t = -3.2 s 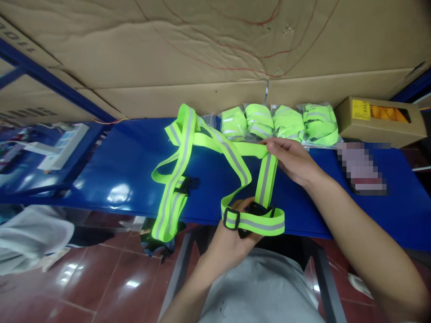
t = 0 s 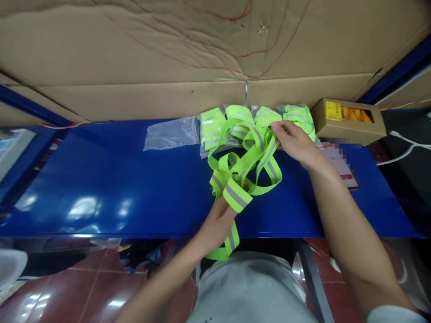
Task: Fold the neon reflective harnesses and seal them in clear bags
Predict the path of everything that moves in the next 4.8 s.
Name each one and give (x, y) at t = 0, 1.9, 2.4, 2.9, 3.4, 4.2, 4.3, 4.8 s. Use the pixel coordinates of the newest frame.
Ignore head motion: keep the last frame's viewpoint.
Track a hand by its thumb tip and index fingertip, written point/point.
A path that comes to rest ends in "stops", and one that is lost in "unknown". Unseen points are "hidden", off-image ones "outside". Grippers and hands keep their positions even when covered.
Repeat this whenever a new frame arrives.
neon reflective harness with black buckles: (244, 169) (255, 172) (249, 175) (241, 152) (229, 152) (234, 160) (234, 162) (234, 182)
left hand: (246, 196)/(250, 188) (242, 215)/(244, 210) (205, 183)/(210, 171) (198, 114)/(210, 110) (202, 142)/(198, 123) (190, 223)/(191, 213) (197, 230)/(201, 221) (223, 238)/(218, 226)
right hand: (272, 123)/(272, 130) (310, 208)/(307, 203) (321, 192)/(319, 170) (238, 223)/(236, 198) (226, 169)/(222, 163) (234, 233)/(230, 219) (235, 223)/(231, 209) (231, 207)/(229, 188)

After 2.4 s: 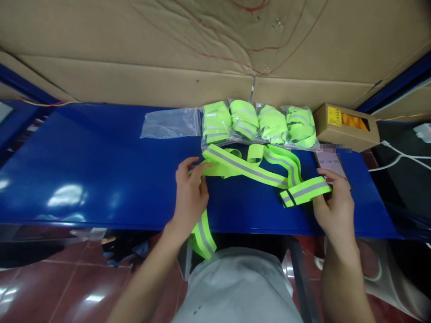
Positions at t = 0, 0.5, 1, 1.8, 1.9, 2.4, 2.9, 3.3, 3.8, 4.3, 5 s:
neon reflective harness with black buckles: (251, 171) (244, 147) (232, 147) (236, 155) (236, 157) (235, 177) (235, 181) (237, 182) (238, 182) (234, 187) (237, 180)
left hand: (205, 176)/(211, 165) (204, 104)/(216, 101) (205, 133)/(202, 113) (186, 216)/(188, 206) (194, 223)/(198, 214) (219, 232)/(215, 220) (224, 248)/(218, 226) (230, 258)/(220, 238) (220, 252)/(215, 243) (221, 253)/(219, 229) (204, 295)/(209, 230)
right hand: (318, 192)/(317, 171) (237, 218)/(237, 193) (227, 163)/(223, 157) (231, 227)/(228, 214) (233, 218)/(230, 204) (230, 202)/(229, 183) (230, 243)/(221, 227) (237, 221)/(228, 228) (239, 194)/(230, 214) (248, 175)/(239, 196) (248, 171)/(251, 182)

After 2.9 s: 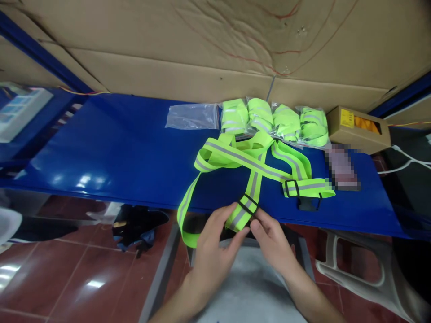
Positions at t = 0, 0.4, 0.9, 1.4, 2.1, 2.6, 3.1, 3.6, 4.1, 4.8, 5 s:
neon reflective harness with black buckles: (253, 169) (256, 169) (256, 170) (252, 173) (255, 168) (255, 170) (242, 184) (239, 176) (258, 131) (249, 107) (244, 98)
left hand: (242, 226)/(238, 206) (246, 236)/(237, 218) (237, 230)/(233, 223) (240, 229)/(236, 211) (229, 258)/(230, 208) (256, 237)/(245, 212) (239, 260)/(239, 240) (218, 224)/(222, 209) (245, 167)/(241, 148) (252, 43)/(251, 4) (229, 44)/outside
right hand: (248, 221)/(238, 209) (257, 201)/(246, 209) (258, 179)/(248, 198) (267, 163)/(257, 181) (265, 161)/(268, 170) (276, 117)/(275, 119) unknown

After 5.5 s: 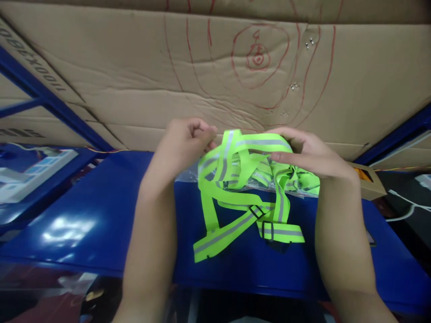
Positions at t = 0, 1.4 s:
neon reflective harness with black buckles: (244, 184) (233, 189)
right hand: (267, 156)/(262, 139) (230, 164)/(241, 192)

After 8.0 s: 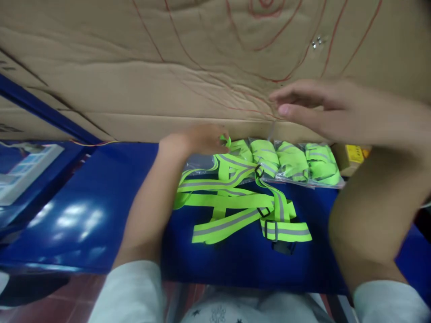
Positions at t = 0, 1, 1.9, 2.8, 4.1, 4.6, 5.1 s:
neon reflective harness with black buckles: hidden (243, 199) (262, 207) (230, 192) hidden hidden hidden
right hand: (282, 119)/(270, 113) (237, 158)/(231, 143) (295, 130)/(288, 139) (295, 188)/(294, 181) unknown

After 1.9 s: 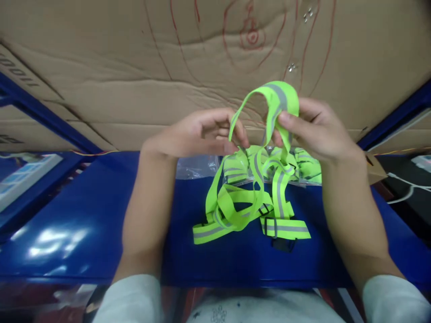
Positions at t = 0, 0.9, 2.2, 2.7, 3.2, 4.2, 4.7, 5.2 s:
neon reflective harness with black buckles: (256, 184) (230, 168) hidden hidden hidden (257, 132) (246, 164) (244, 178)
left hand: (234, 156)/(239, 139) (121, 14)/(131, 16) unknown
right hand: (276, 120)/(273, 131) (279, 162)/(280, 163) unknown

